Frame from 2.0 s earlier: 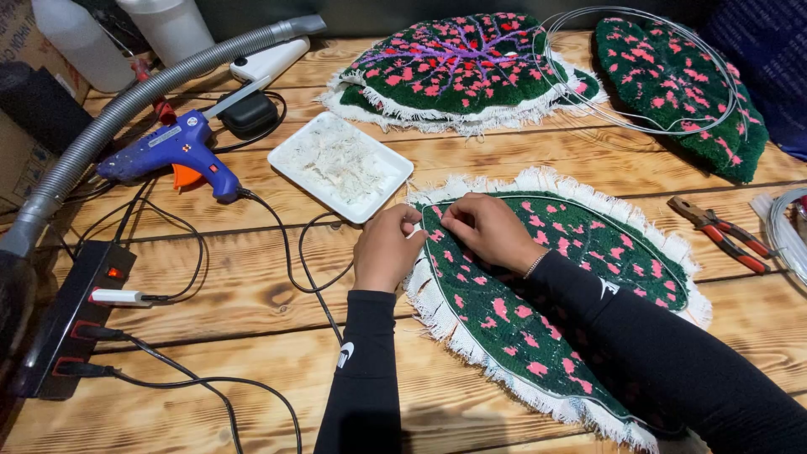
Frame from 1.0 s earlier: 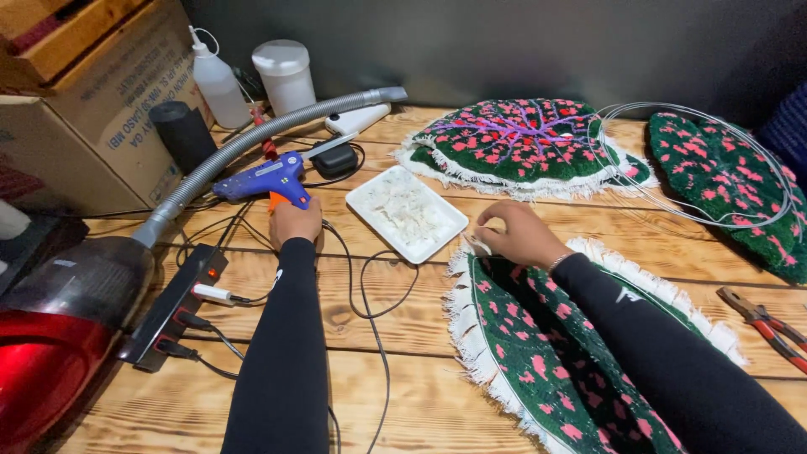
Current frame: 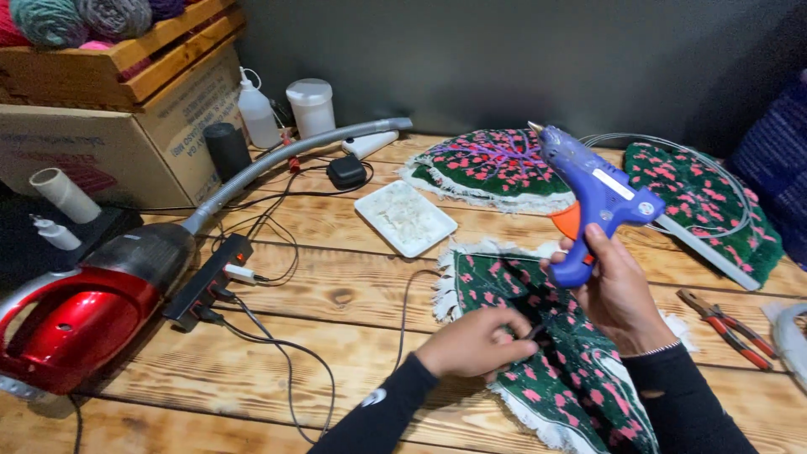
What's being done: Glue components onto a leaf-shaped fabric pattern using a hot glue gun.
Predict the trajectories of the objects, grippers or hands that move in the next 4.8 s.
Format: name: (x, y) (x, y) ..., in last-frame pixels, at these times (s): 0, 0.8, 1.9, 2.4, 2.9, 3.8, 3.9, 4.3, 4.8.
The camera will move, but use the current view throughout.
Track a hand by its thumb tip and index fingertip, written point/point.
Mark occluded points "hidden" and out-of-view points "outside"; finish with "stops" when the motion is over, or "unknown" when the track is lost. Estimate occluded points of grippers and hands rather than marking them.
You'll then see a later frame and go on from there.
blue hot glue gun: (600, 195) (717, 313) (702, 315) (678, 313) (659, 314) (664, 312) (663, 312) (668, 309) (670, 303)
green and pink fabric leaf with white fringe: (549, 338) (527, 322) (502, 287) (523, 279) stops
leaf-shaped wire outline: (550, 338) (550, 338) (550, 338) (550, 338) (550, 338) (526, 281) (526, 281) (524, 276) (521, 275)
left hand: (533, 354)/(525, 344) (432, 291)/(410, 281) (431, 224)/(421, 213) (486, 245)/(473, 221) (502, 301)/(484, 259) (510, 313)/(519, 308) (513, 313)/(519, 307) (523, 307)/(524, 304) (519, 308)/(513, 308)
right hand: (598, 227)/(576, 227) (734, 383)/(686, 342) (684, 360)/(650, 335) (663, 356)/(647, 339) (658, 365)/(649, 365) (659, 358)/(645, 343) (658, 358)/(645, 342) (658, 356)/(640, 328) (660, 349)/(640, 317)

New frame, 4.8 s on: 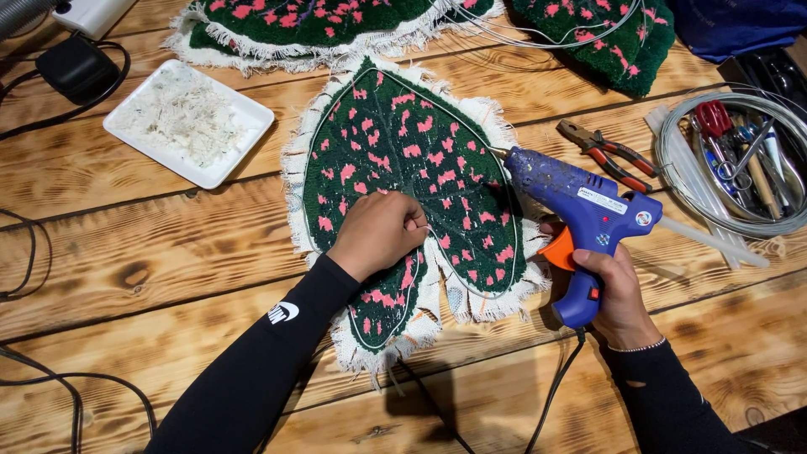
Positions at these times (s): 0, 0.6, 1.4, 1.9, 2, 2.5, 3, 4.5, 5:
blue hot glue gun: (588, 208) (589, 206) (590, 208) (590, 205) (592, 206) (576, 229) (569, 234) stops
left hand: (422, 232)/(415, 233) (426, 223)/(422, 222) (427, 229)/(423, 225) (421, 262)/(422, 234) (423, 262)/(423, 234) (421, 269)/(420, 234) (421, 270)/(421, 235) (412, 256)/(421, 237) (399, 241)/(402, 227)
right hand: (579, 254)/(560, 217) (582, 250)/(561, 217) (581, 250)/(562, 223) (581, 250)/(560, 225) (582, 250)/(562, 225) (598, 235)/(576, 245) (599, 256)/(593, 284) (414, 344)/(407, 300) (417, 345)/(404, 302)

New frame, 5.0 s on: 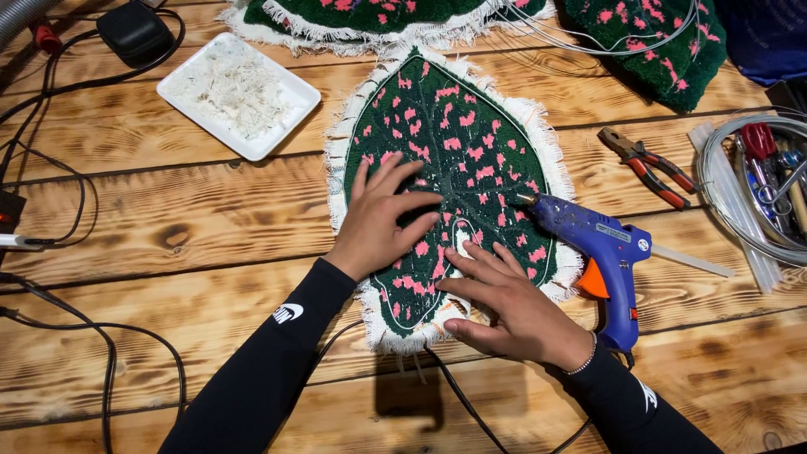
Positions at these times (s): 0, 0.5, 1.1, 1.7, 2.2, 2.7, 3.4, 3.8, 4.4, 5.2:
left hand: (439, 227)/(443, 214) (350, 207)/(341, 183) (343, 197)/(342, 185) (345, 204)/(345, 180) (345, 205)/(348, 158) (351, 186)/(356, 133) (408, 73)/(402, 74) (405, 54)/(419, 45) (413, 58)/(427, 53) (408, 55)/(407, 45)
right hand: (449, 331)/(439, 288) (448, 330)/(439, 277) (448, 326)/(441, 276) (448, 324)/(443, 280) (450, 327)/(442, 284) (450, 325)/(443, 284) (448, 321)/(442, 278) (446, 318)/(442, 276) (449, 312)/(443, 275) (452, 313)/(445, 274)

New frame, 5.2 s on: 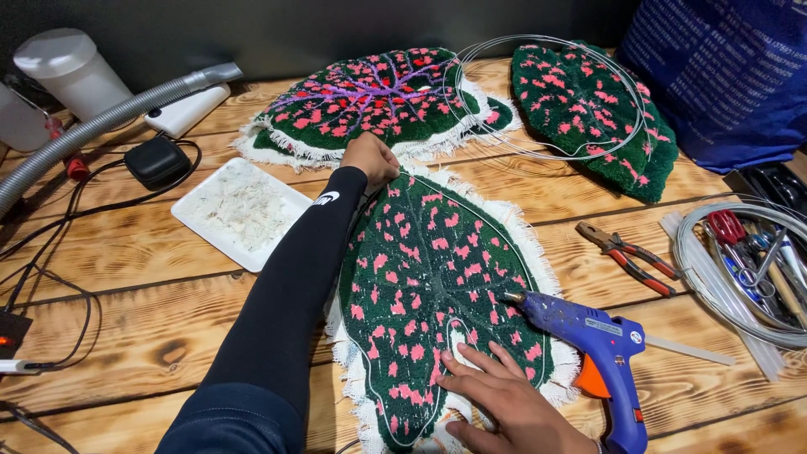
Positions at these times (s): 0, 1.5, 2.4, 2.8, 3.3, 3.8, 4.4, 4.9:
left hand: (396, 173)/(394, 165) (393, 182)/(394, 179) (444, 217)/(406, 178) (452, 266)/(421, 185) (451, 283)/(432, 202) (444, 251)/(412, 189) (449, 325)/(423, 263) (448, 350)/(452, 301)

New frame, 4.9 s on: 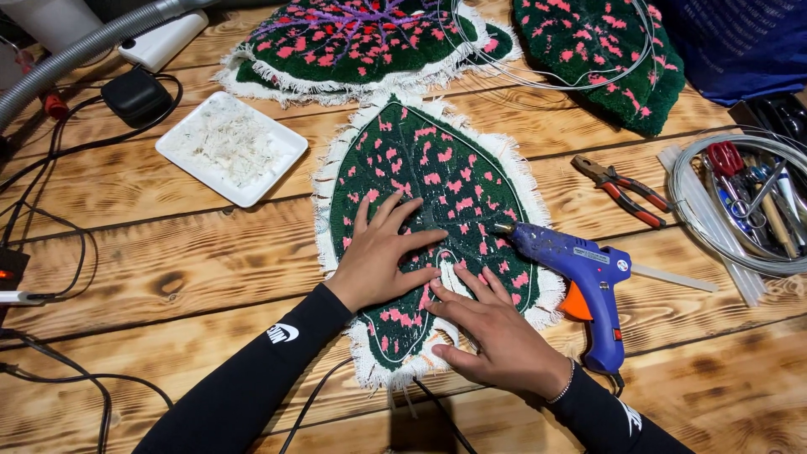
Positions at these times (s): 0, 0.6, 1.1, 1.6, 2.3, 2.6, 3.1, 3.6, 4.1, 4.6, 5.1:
blue hot glue gun: (584, 262) (584, 262) (584, 262) (584, 262) (584, 262) (584, 262) (592, 271) (561, 251) (558, 266) (530, 269) (519, 359)
left hand: (437, 275)/(442, 229) (438, 300)/(445, 255) (440, 298)/(445, 253) (439, 304)/(440, 289) (437, 323)/(437, 294) (436, 323)/(436, 294) (437, 325)/(437, 295) (435, 324)/(433, 294) (413, 310)/(437, 293) (412, 317)/(436, 292) (441, 335)/(432, 279)
right hand: (436, 353)/(431, 309) (493, 289)/(476, 270) (463, 309)/(469, 275) (459, 314)/(467, 279) (614, 286)/(626, 277) (596, 320)/(607, 311) (617, 315)/(598, 321) (595, 272)/(557, 271) (573, 296)/(542, 282) (555, 279)/(529, 280) (586, 270)/(606, 293)

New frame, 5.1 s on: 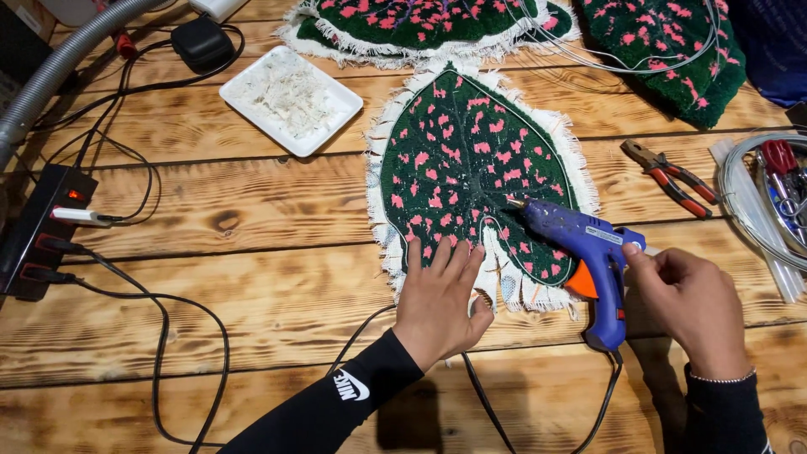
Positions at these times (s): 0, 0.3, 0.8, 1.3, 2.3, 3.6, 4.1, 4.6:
left hand: (479, 300)/(474, 247) (483, 304)/(472, 252) (483, 305)/(473, 251) (481, 303)/(473, 249) (462, 283)/(472, 245) (448, 304)/(474, 250) stops
right hand: (630, 253)/(647, 278) (475, 222)/(478, 210) (386, 206)/(375, 202) (390, 209)/(380, 197) (404, 205)/(381, 197) (427, 117)/(415, 95) (431, 115)/(430, 80) (430, 114)/(430, 81)

